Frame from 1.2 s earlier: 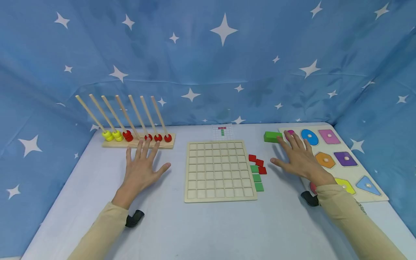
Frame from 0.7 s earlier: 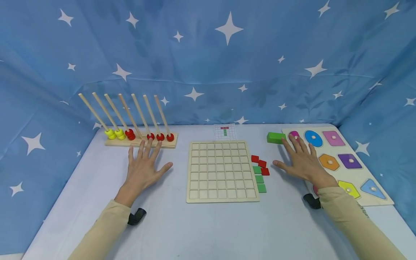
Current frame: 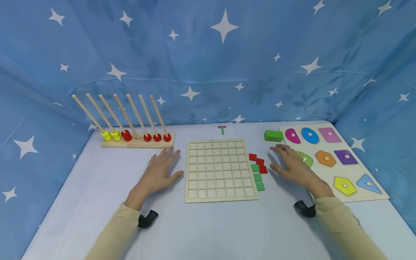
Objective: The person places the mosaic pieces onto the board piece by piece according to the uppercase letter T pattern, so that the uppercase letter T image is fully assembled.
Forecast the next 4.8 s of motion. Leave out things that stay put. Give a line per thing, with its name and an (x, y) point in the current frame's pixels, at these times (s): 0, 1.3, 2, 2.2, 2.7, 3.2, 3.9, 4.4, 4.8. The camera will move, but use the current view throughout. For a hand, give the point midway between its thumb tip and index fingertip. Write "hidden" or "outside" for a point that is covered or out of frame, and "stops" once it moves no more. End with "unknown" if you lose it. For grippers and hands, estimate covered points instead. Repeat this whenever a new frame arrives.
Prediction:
red square tile: (263, 170) (261, 163) (246, 154) (242, 152) (228, 149) (217, 147) (209, 150) stops
left hand: (184, 162) (193, 169) unknown
right hand: (274, 159) (268, 165) (253, 155) (249, 152) (234, 148) (223, 146) (215, 148) (216, 151) (231, 146)

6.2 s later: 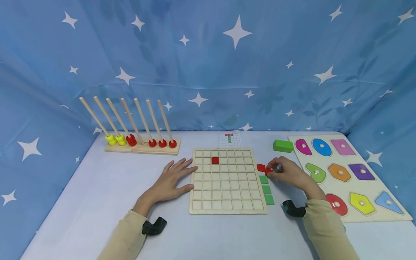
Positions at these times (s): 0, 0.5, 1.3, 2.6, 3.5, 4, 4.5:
red square tile: (268, 170) (270, 166) (263, 156) (230, 154) (225, 159) stops
right hand: (272, 173) (273, 166) (268, 155) (236, 153) (230, 158) stops

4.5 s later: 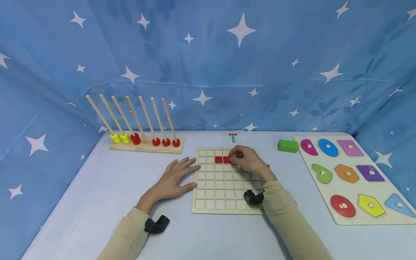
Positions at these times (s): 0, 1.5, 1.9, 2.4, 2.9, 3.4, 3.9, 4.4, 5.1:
red square tile: (268, 167) (267, 166) (266, 161) (265, 148) (256, 150) (248, 153) (241, 155) (237, 158) (236, 160)
right hand: (233, 158) (269, 167) (270, 158) (271, 146) (263, 148) (254, 150) (247, 154) (243, 157) (242, 157)

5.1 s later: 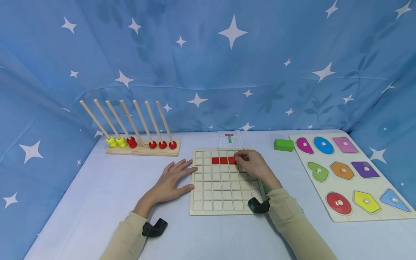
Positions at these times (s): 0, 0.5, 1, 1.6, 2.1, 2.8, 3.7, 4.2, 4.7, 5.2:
green square tile: (270, 199) (270, 199) (270, 199) (270, 199) (271, 200) (272, 193) (261, 180) (252, 172) (241, 167) (232, 167)
right hand: (238, 158) (248, 157) (258, 166) (269, 189) (272, 203) (274, 197) (262, 182) (254, 175) (245, 165) (236, 165)

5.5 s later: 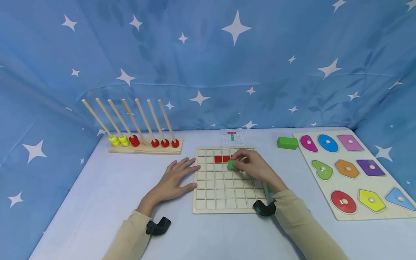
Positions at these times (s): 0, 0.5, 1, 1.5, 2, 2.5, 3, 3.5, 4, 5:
green square tile: (268, 177) (268, 177) (268, 177) (268, 177) (268, 177) (268, 177) (268, 177) (268, 169) (265, 162) (248, 164)
right hand: (236, 162) (233, 163) (232, 165) (235, 161) (246, 162) (261, 162) (270, 176) (273, 170) (269, 161) (254, 163)

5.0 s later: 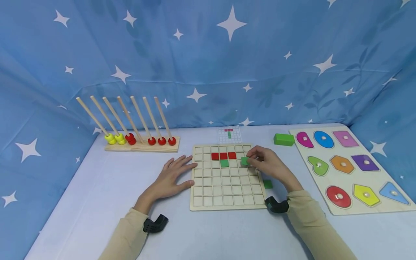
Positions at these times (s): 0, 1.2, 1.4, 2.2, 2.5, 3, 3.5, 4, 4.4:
green square tile: (245, 161) (235, 165) (234, 166) (228, 169) (228, 170) stops
right hand: (251, 159) (241, 163) (240, 164) (235, 168) (233, 169) stops

